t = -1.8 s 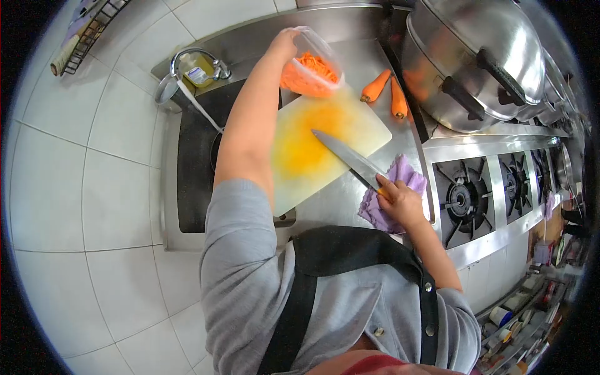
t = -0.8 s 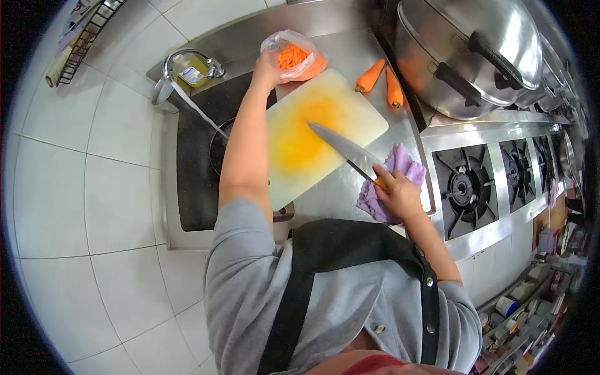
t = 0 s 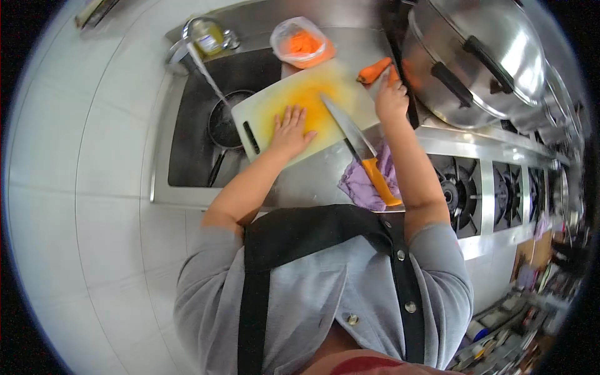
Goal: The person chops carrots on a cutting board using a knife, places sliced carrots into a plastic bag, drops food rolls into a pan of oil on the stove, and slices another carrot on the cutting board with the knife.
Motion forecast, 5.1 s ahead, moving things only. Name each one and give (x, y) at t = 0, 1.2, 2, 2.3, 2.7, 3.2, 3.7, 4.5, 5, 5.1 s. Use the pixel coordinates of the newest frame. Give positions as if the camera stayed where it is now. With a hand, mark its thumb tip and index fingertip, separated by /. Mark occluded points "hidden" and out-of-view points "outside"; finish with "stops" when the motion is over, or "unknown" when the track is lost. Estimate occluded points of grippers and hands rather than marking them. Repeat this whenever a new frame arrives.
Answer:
long carrot: (394, 77) (336, 102) (336, 102) (336, 102) (336, 102) (336, 102) (336, 102) hidden hidden hidden
metal ladle with wooden handle: hidden (254, 154) (250, 137) (240, 141) (230, 137) hidden hidden hidden hidden hidden
left hand: (311, 130)/(300, 107) (239, 150)/(239, 153) (222, 39)/(227, 38) (219, 72)/(225, 65) (207, 127)/(208, 117) (340, 188)/(347, 191) (419, 207)/(422, 199) (471, 286)/(475, 279) (513, 300)/(514, 297) (514, 298)/(516, 294)
right hand: (385, 94)/(390, 83) (239, 178)/(234, 168) (259, 184)/(266, 180) (241, 179)/(246, 176) (215, 175)/(213, 164) (323, 235)/(320, 219) (386, 299)/(393, 290) (472, 328)/(477, 321) (482, 335)/(484, 331) (489, 334)/(490, 329)

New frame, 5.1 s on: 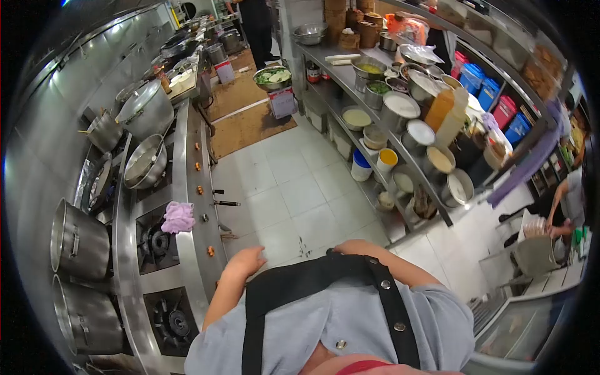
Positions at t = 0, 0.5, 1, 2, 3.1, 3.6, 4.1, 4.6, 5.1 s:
pair of long white food rolls: (342, 59) (342, 59) (342, 59) (327, 66) (161, 162) (99, 151) (104, 165) (102, 167) (103, 173)
left hand: (265, 261)/(262, 250) (256, 178)/(254, 170) (323, 69)/(325, 51) (326, 67)/(328, 69) (142, 174)/(159, 170) (166, 246)/(170, 250) (209, 261)/(218, 269) (218, 255)/(224, 261) (264, 271)/(267, 272)
right hand: (343, 262)/(336, 254) (315, 159)/(307, 155) (326, 123)/(323, 120) (334, 94)/(336, 92) (155, 138)/(155, 142) (94, 139)/(95, 138) (99, 157)/(99, 153) (100, 153)/(100, 148) (110, 161)/(110, 162)

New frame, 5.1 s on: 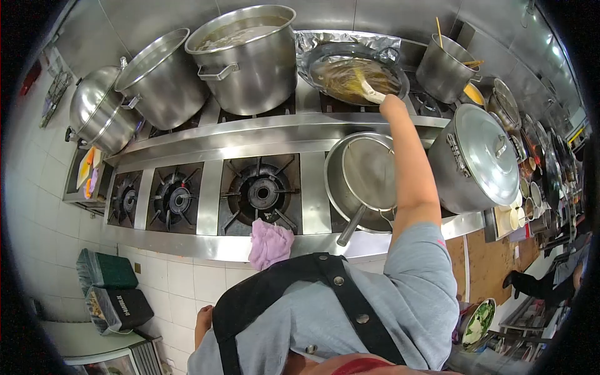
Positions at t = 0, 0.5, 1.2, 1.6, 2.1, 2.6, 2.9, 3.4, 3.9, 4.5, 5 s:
knife with orange handle: hidden hidden hidden hidden hidden hidden hidden (86, 180) (86, 180) (83, 177) (97, 171)
pair of long white food rolls: (367, 88) (362, 85) (350, 78) (350, 78) (350, 78) (350, 78) (350, 78) hidden hidden hidden hidden
purple cloth: (270, 243) (270, 243) (270, 243) (270, 243) (270, 243) (269, 240) (257, 240) (254, 244) (250, 247) stops
right hand: (384, 104)/(386, 102) (395, 88)/(394, 86) (360, 74)/(354, 74) (382, 51)/(381, 46) (331, 87)/(329, 78) (256, 246)/(258, 242) (236, 250)/(243, 243) (124, 268)/(127, 264) (95, 262)/(96, 258) (78, 201)/(78, 199) (88, 186)/(89, 180)

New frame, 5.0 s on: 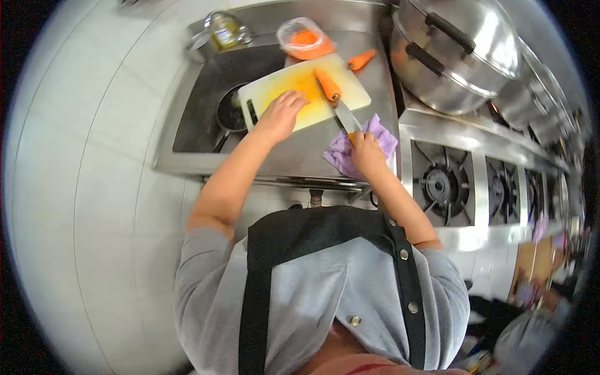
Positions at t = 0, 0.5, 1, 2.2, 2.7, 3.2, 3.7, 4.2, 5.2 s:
knife with orange handle: (346, 117) (342, 122) (346, 112) (330, 121) (330, 119) (323, 113) (352, 105) (358, 117) (353, 111)
long carrot: (328, 85) (337, 83) (302, 96) (295, 94) stops
left hand: (293, 112)/(307, 101) (328, 91)/(340, 81) (304, 101)/(309, 87) (307, 90)/(307, 86) (308, 90)/(307, 86) (308, 91)/(307, 87) (323, 85)/(324, 79) (339, 88)/(341, 87) (194, 290)/(189, 293)
right hand: (356, 146)/(360, 135) (348, 156)/(349, 140) (348, 140)/(357, 127) (341, 157)/(339, 128) (344, 157)/(340, 128) (333, 143)/(330, 116) (349, 145)/(355, 116) (360, 146)/(362, 122) (354, 146)/(349, 124)

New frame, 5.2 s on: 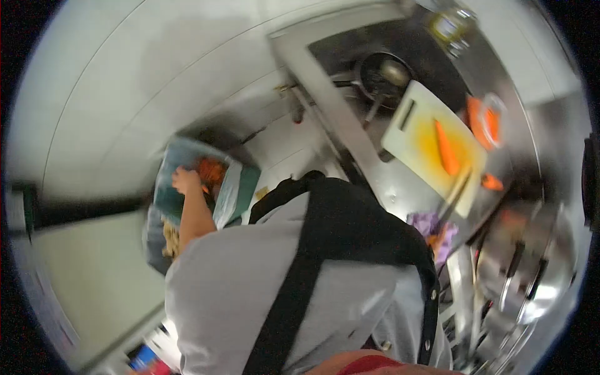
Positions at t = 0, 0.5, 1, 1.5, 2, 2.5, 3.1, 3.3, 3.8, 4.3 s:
knife with orange handle: (451, 206) (461, 208) (467, 188) (430, 143) (414, 113) (401, 115) (399, 113) (406, 106) (409, 96) (421, 122)
long carrot: (446, 149) (446, 153) (451, 143) (412, 89) (389, 79) (368, 61) (371, 67) (375, 84) (372, 112) (363, 73)
left hand: (189, 171)/(181, 169) (437, 148)/(454, 142) (456, 158)/(464, 137) (421, 105)/(417, 76) (402, 92)/(395, 63) (376, 69)/(366, 45) (376, 74)/(368, 47) (378, 92)/(373, 64) (367, 120)/(400, 87) (362, 81)/(380, 49)
right hand: (427, 232)/(443, 218) (431, 240)/(451, 231) (430, 236)/(454, 225) (418, 206)/(433, 183) (409, 169)/(424, 145) (408, 184)/(417, 157) (407, 185)/(416, 158) (411, 167)/(420, 140) (417, 155)/(419, 122) (430, 185)/(431, 154)

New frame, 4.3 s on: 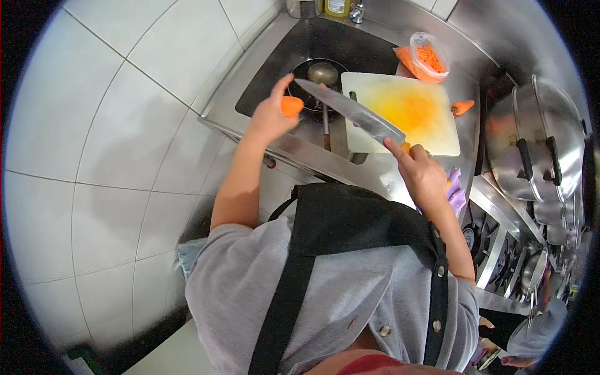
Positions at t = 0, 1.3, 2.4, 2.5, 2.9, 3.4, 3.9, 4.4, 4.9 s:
knife with orange handle: (364, 117) (377, 117) (433, 151) (432, 152) (429, 154) (430, 138) (422, 140) (420, 144) (413, 137)
long carrot: (291, 106) (285, 95) (391, 127) (391, 127) (390, 121) stops
left hand: (294, 114)/(289, 76) (292, 101)/(279, 80) (289, 103)/(282, 100) (298, 89)/(293, 84) (409, 131)/(407, 123) (405, 128)/(406, 121) stops
right hand: (405, 164)/(389, 139) (402, 171)/(400, 143) (433, 184)/(437, 188) (433, 185)/(437, 186) (433, 185)/(436, 178) (431, 167)/(437, 167) (428, 178)/(433, 178) (424, 183)/(430, 182) (418, 168)/(422, 168)

